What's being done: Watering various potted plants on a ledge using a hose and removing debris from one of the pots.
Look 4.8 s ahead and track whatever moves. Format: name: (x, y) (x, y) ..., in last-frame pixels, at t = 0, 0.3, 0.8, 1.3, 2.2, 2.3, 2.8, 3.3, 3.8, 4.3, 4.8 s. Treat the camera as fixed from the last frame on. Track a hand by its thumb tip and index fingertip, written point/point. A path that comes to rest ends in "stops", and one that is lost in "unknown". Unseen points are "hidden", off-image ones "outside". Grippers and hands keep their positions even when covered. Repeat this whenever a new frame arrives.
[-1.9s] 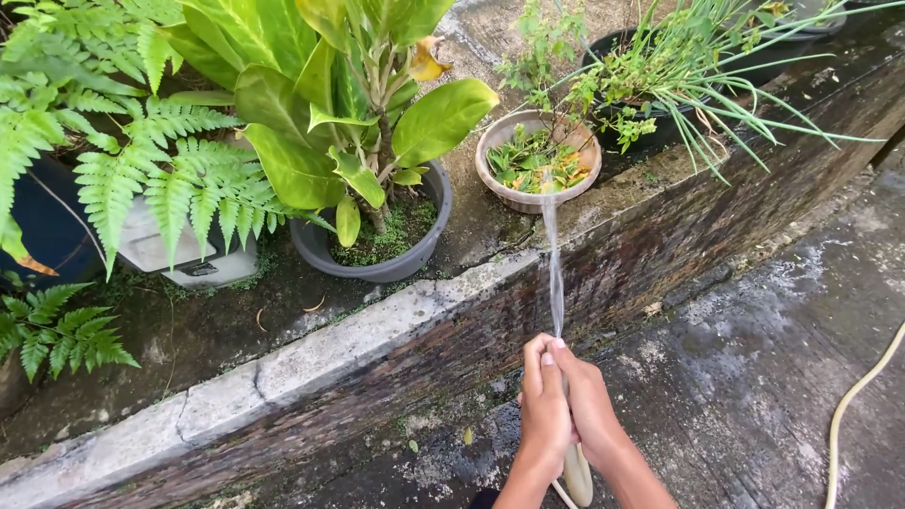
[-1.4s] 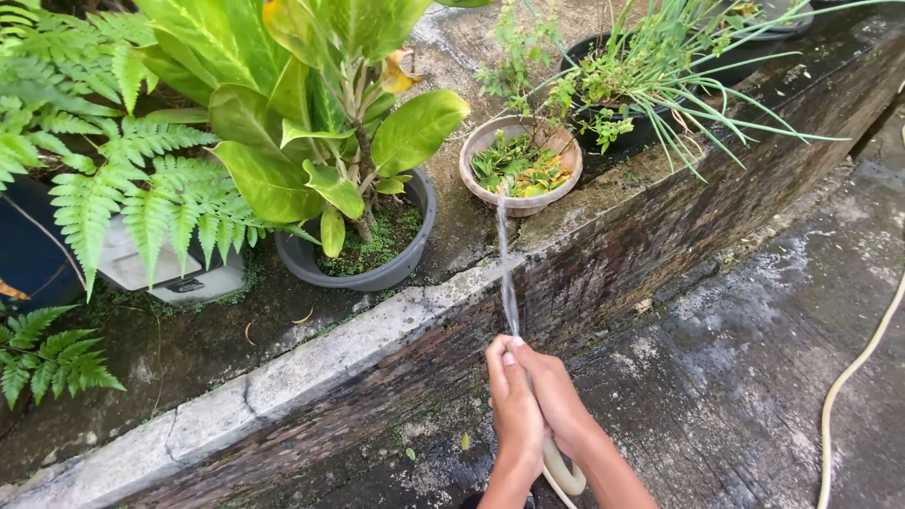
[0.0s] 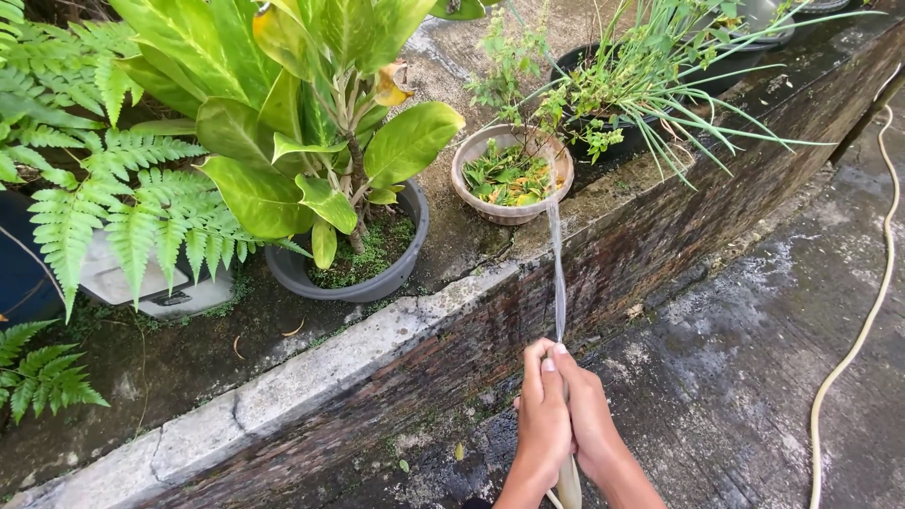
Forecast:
beige garden hose: (568, 478) (568, 478) (559, 479) (541, 475) (554, 470) (553, 469) (557, 475) (550, 477) (554, 475) (570, 486) (566, 491)
left hand: (546, 359)/(561, 350) (546, 359)/(562, 355) (524, 364)/(540, 356) (497, 364)/(510, 354) (500, 361)/(513, 345) (500, 361)/(512, 344) (505, 365)/(518, 350) (496, 368)/(509, 352) (520, 360)/(536, 349) (545, 367)/(562, 358) (533, 374)/(548, 362)
right hand: (537, 351)/(524, 381) (537, 349)/(525, 379) (523, 352)/(511, 381) (502, 349)/(491, 378) (515, 342)/(503, 369) (516, 343)/(504, 369) (520, 347)/(507, 373) (515, 350)/(500, 375) (525, 348)/(510, 372) (549, 355)/(531, 377) (541, 360)/(523, 381)

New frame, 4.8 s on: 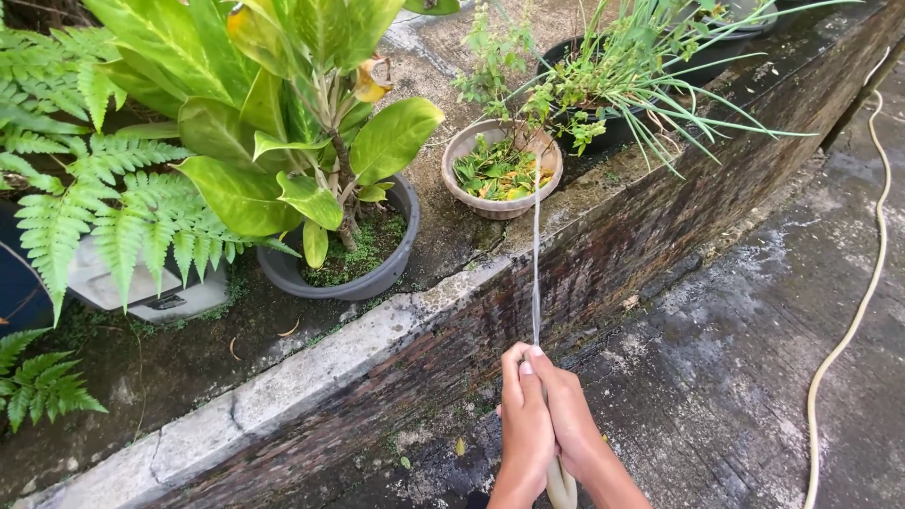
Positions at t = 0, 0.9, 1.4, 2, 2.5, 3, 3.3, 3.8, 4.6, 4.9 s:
beige garden hose: (557, 478) (563, 476) (555, 470) (543, 466) (551, 474) (545, 466) (526, 423) (510, 407) (503, 438) (482, 430)
left hand: (523, 364)/(538, 352) (523, 365)/(539, 356) (508, 361)/(519, 346) (493, 361)/(505, 348) (502, 363)/(514, 349) (506, 354)/(519, 343) (502, 311)/(509, 306) (491, 300)/(497, 293) (485, 315)/(492, 310) (469, 312)/(476, 306)
right hand: (530, 350)/(514, 372) (532, 349)/(515, 369) (526, 342)/(510, 362) (509, 340)/(493, 360) (520, 344)/(504, 362) (526, 344)/(508, 361) (532, 341)/(511, 344) (509, 359)/(489, 369) (492, 407)/(479, 428) (514, 393)/(500, 391)

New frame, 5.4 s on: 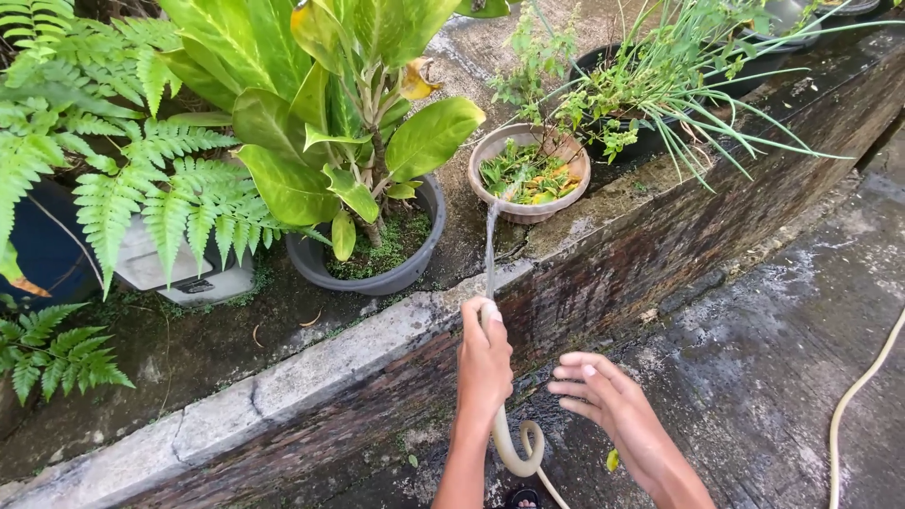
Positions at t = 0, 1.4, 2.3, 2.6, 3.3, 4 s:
beige garden hose: (502, 436) (536, 457) (520, 457) (534, 462) stops
left hand: (496, 318)/(503, 313) (546, 339)/(549, 338) (515, 338)/(521, 335) (539, 340)/(543, 338) stops
right hand: (584, 363)/(559, 363) (612, 364)/(583, 369) (611, 371)/(582, 376) (616, 373)/(588, 376) stops

